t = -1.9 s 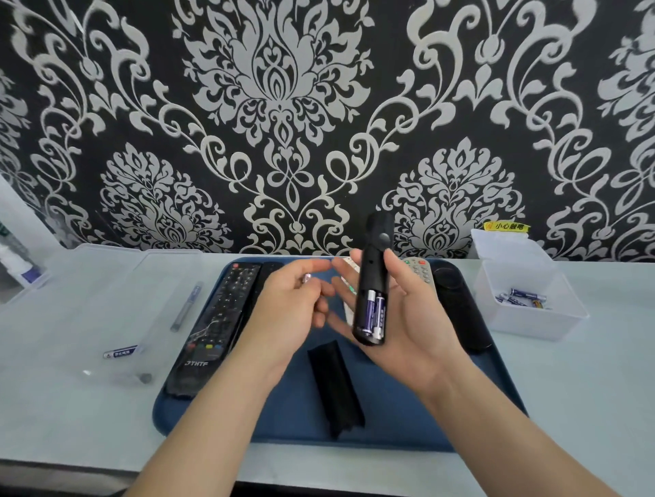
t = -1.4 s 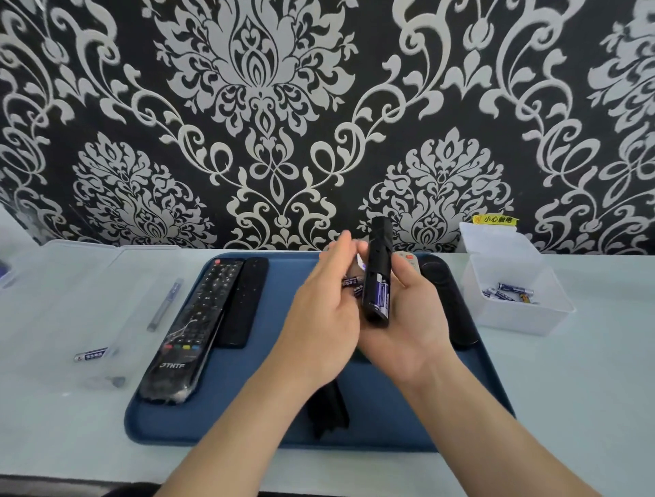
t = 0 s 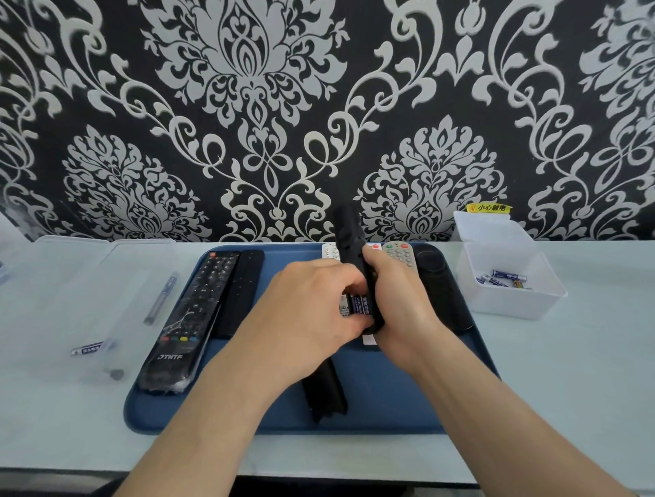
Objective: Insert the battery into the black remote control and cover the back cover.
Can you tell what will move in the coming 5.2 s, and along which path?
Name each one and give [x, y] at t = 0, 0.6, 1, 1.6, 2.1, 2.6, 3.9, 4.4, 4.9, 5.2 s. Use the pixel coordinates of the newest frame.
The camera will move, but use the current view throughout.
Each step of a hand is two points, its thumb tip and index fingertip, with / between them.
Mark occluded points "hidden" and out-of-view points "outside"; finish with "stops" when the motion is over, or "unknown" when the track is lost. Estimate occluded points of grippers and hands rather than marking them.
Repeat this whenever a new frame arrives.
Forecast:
rounded black remote control: [356, 264] [371, 252] [370, 256] [366, 259] [369, 256] [363, 259] [371, 251] [504, 237] [548, 226] [454, 228]
purple AAA battery: [353, 303] [373, 288] [373, 292] [320, 294] hidden hidden hidden [427, 276] hidden hidden
purple AAA battery: [363, 303] [382, 287] [381, 293] [378, 289] [381, 289] [376, 295] hidden [429, 244] hidden hidden
purple AAA battery: hidden hidden hidden hidden hidden hidden hidden hidden [510, 247] [413, 257]
purple AAA battery: hidden hidden hidden hidden hidden hidden hidden hidden [512, 253] [429, 248]
left hand: [376, 316]/[373, 294] [373, 303]/[366, 276] [379, 301]/[362, 279] [320, 263]/[327, 224] [380, 301]/[381, 267] [381, 311]/[363, 301] [390, 264]/[388, 265] [443, 226]/[451, 234] [482, 213]/[505, 197] [445, 254]/[449, 237]
right hand: [356, 253]/[342, 265] [373, 231]/[355, 255] [376, 238]/[363, 255] [372, 238]/[349, 246] [371, 231]/[357, 256] [369, 241]/[349, 261] [370, 223]/[349, 235] [501, 211]/[479, 219] [545, 198]/[535, 209] [450, 203]/[438, 213]

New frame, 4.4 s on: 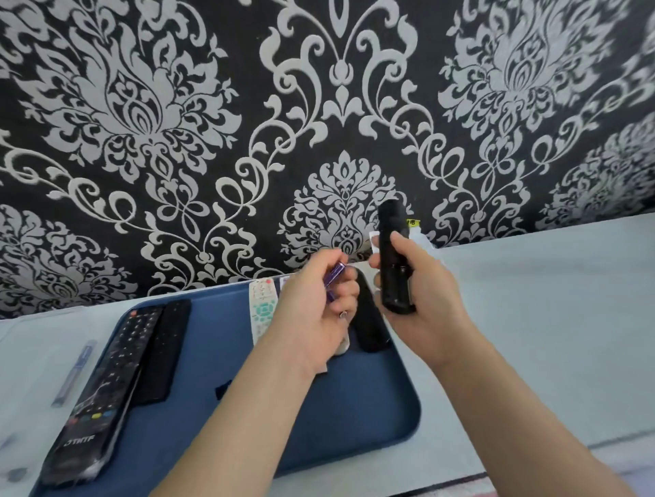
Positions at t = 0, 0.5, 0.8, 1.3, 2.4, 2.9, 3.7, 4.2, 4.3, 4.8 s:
rounded black remote control: [395, 257] [428, 243] [350, 256] [315, 272] [303, 263] [284, 276] [313, 268] [306, 268] [307, 267] [299, 266]
purple AAA battery: hidden [403, 265] [317, 290] [281, 282] [302, 293] [296, 310] [323, 286] [315, 296] [313, 298] [303, 300]
purple AAA battery: hidden [405, 270] [332, 278] [276, 279] hidden hidden [294, 293] [269, 281] [268, 276] [290, 301]
left hand: [344, 254]/[349, 262] [372, 239]/[387, 224] [343, 282]/[347, 266] [281, 287]/[282, 258] [314, 314]/[319, 293] [298, 325]/[288, 283] [277, 289]/[276, 275] [268, 286]/[271, 251] [269, 280]/[268, 250] [296, 303]/[297, 272]
right hand: [390, 235]/[372, 244] [423, 218]/[413, 230] [345, 234]/[333, 246] [313, 251]/[290, 268] [310, 250]/[280, 266] [293, 260]/[263, 282] [309, 247]/[294, 261] [297, 250]/[274, 261] [300, 251]/[277, 262] [300, 253]/[271, 258]

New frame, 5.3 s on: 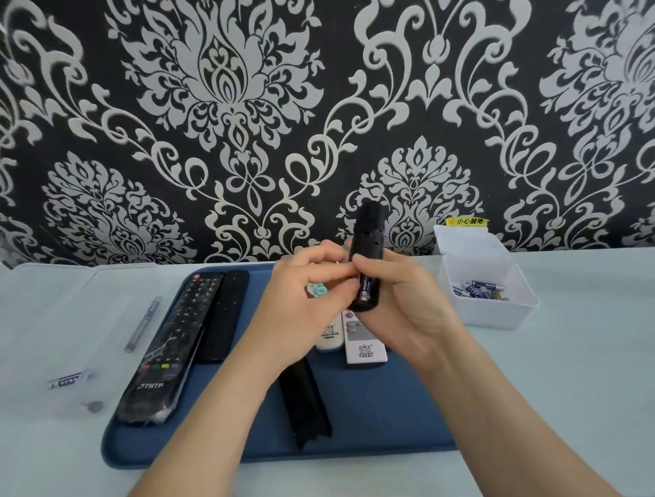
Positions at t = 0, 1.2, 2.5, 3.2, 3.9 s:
rounded black remote control: [366, 254] [356, 274] [346, 267] [324, 267] [278, 289]
long black battery cover: [304, 402] [299, 388] [347, 289] [329, 285] hidden
purple AAA battery: [366, 287] [369, 302] hidden hidden hidden
purple AAA battery: [359, 286] [358, 303] hidden hidden hidden
left hand: [354, 280]/[371, 265] [289, 381]/[283, 364] [363, 337]/[364, 281] [350, 327]/[342, 272] [274, 291]/[274, 268]
right hand: [345, 262]/[332, 248] [350, 259]/[336, 264] [365, 245]/[324, 260] [336, 264]/[306, 268] [309, 358]/[307, 289]

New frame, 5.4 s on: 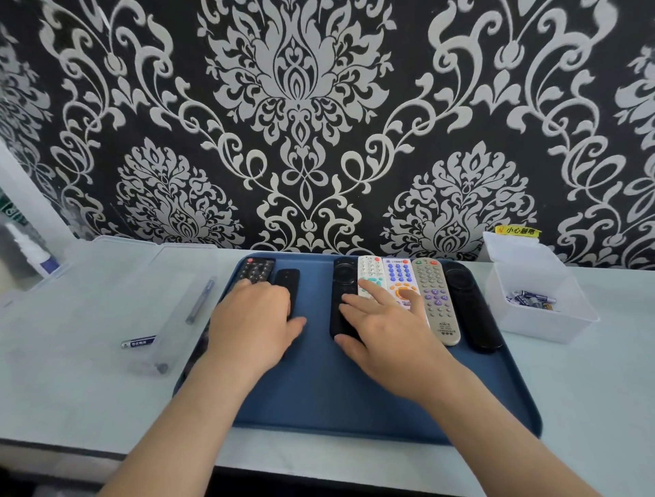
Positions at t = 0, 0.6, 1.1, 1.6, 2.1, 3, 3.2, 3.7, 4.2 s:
flat rectangular black remote control: [283, 297] [310, 260] [364, 265] [399, 260] [399, 263] [402, 269] [398, 271] [385, 272] [405, 267]
short black battery cover: hidden [309, 303] [354, 312] [377, 303] [346, 267] [358, 394] stops
dark blue AAA battery: hidden hidden hidden hidden [377, 300] [373, 307] [370, 308] [362, 308] [370, 268]
blue and yellow AAA battery: hidden hidden hidden hidden [390, 300] [385, 304] [381, 306] [377, 311] [383, 304]
left hand: [308, 309]/[285, 301] [306, 268]/[308, 248] [347, 263]/[347, 247] [390, 322]/[380, 274] [325, 242]/[341, 247] [380, 335]/[373, 300] [380, 332]/[371, 296] [375, 339]/[375, 290] [372, 284]/[369, 242]
right hand: [336, 330]/[339, 305] [350, 280]/[343, 260] [345, 281]/[325, 275] [374, 270]/[360, 260] [400, 241]/[358, 276] [390, 244]/[351, 282] [386, 245]/[347, 285] [380, 251]/[343, 278] [401, 243]/[353, 267]

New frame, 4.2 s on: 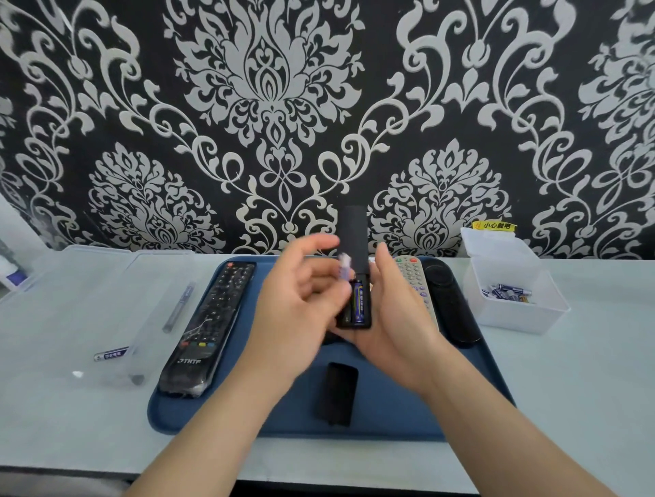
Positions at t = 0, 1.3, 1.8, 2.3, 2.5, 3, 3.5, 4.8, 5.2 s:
flat rectangular black remote control: [353, 266] [347, 272] [350, 269] [393, 252] [423, 240] [588, 230] [502, 229] [158, 275] [194, 279]
dark blue AAA battery: [344, 267] hidden hidden [354, 285] [377, 285] [501, 253] hidden hidden hidden
blue and yellow AAA battery: [359, 303] [358, 307] [360, 286] [382, 273] [386, 271] [493, 232] hidden hidden hidden
left hand: [348, 284]/[341, 242] [366, 324]/[362, 298] [359, 296]/[367, 299] [381, 278]/[393, 268] [386, 264]/[404, 262] [497, 233]/[511, 231] [448, 236]/[477, 234] [118, 348]/[133, 360] [146, 295]/[152, 278]
right hand: [375, 242]/[328, 268] [360, 245]/[318, 286] [372, 247]/[325, 272] [390, 246]/[367, 259] [389, 252]/[392, 256] [570, 248]/[565, 240] [481, 244]/[476, 233] [142, 301]/[149, 292] [167, 292]/[172, 287]

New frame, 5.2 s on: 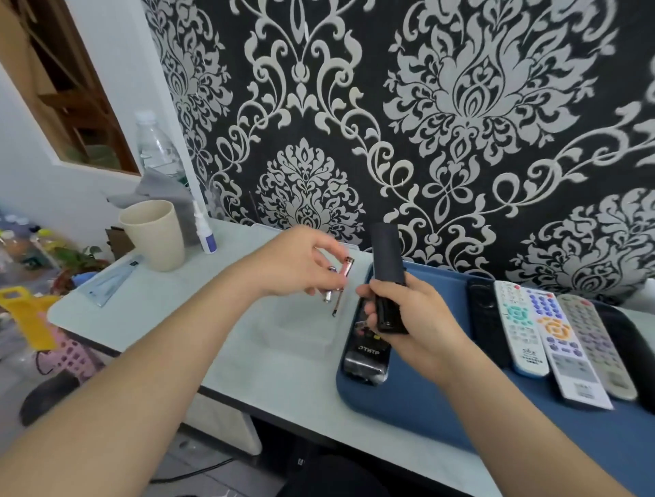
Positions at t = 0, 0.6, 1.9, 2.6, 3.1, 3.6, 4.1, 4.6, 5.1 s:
flat rectangular black remote control: [388, 277] [415, 271] [370, 255] [580, 283] [588, 286] [614, 295] [586, 302] [620, 304] [612, 291]
purple AAA battery: hidden hidden [338, 243] [534, 292] [553, 305] [557, 317] [612, 320] [646, 347] [625, 328]
purple AAA battery: hidden hidden [331, 258] [532, 299] [540, 317] [561, 332] [573, 315] [616, 351] hidden
red AAA battery: [345, 271] hidden [297, 324] stops
left hand: [347, 282]/[353, 267] [334, 289]/[344, 291] [342, 242]/[341, 245] [531, 278]/[528, 271] [534, 302]/[570, 290] [579, 317]/[578, 300] [625, 317]/[618, 303] outside [623, 347]/[641, 323]
right hand: [366, 283]/[363, 278] [390, 277]/[393, 273] [351, 254]/[351, 256] [543, 282]/[532, 275] [556, 300]/[555, 295] [580, 296]/[569, 298] [611, 281]/[562, 283] [630, 284]/[596, 298] [636, 277]/[568, 282]

